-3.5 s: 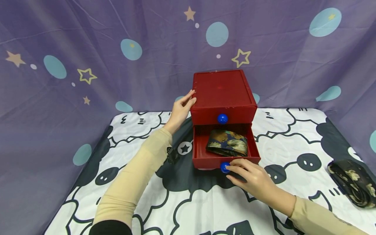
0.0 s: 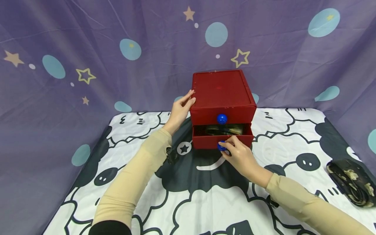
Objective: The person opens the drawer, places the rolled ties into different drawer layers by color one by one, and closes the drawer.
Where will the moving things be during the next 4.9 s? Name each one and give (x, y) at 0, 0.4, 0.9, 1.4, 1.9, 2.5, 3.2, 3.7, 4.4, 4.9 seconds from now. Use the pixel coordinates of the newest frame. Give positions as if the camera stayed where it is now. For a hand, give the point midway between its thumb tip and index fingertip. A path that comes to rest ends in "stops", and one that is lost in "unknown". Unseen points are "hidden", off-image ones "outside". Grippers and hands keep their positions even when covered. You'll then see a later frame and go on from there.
red drawer with blue knob: (222, 140) (222, 138) (222, 135) (222, 133) stops
right hand: (216, 150) (216, 146) (216, 142) (215, 139) (215, 138) (215, 137) (215, 136) (216, 136) (217, 139) (219, 144)

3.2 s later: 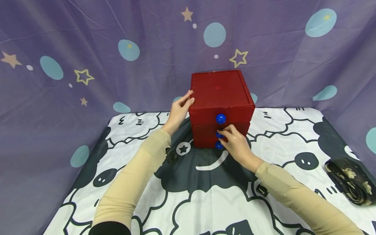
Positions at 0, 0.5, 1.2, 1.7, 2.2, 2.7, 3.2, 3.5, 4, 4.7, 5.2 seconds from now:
right hand: (214, 136) (214, 136) (216, 139) (218, 144) (218, 146) (217, 147) (215, 146) stops

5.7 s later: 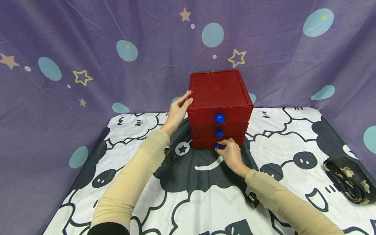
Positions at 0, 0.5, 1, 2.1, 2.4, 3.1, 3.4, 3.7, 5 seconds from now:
red drawer with blue knob: (218, 144) (218, 145) (219, 147) (220, 150) (220, 151) (220, 153) (221, 154) (221, 155) (222, 158)
right hand: (212, 146) (212, 150) (212, 153) (214, 159) (214, 161) (215, 164) (215, 166) (215, 168) (217, 175)

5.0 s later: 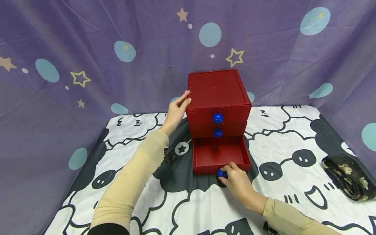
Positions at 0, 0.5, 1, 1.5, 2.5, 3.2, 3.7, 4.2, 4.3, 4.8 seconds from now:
right hand: (216, 175) (216, 175) (218, 174) (221, 175) (249, 168) (276, 162) (293, 158) (314, 156) (319, 155) (335, 153)

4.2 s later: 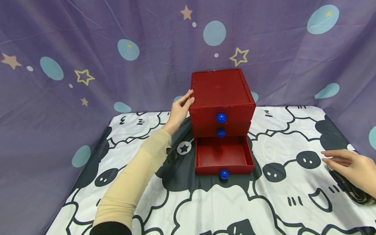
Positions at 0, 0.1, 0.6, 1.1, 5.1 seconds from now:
rolled black tie with gold flowers: (354, 187) (354, 187) (354, 187) (354, 187) (346, 179)
right hand: (319, 157) (324, 157) (341, 155) (352, 156) (339, 167)

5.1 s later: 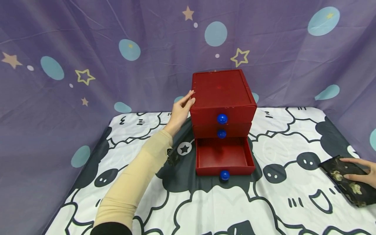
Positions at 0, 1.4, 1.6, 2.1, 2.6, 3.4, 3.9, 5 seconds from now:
rolled black tie with gold flowers: (349, 181) (319, 164) (313, 162) (297, 156) (279, 151) (256, 148) (246, 148) (237, 152)
right hand: (339, 168) (302, 151) (296, 150) (283, 145) (266, 142) (243, 141) (232, 142) (224, 149)

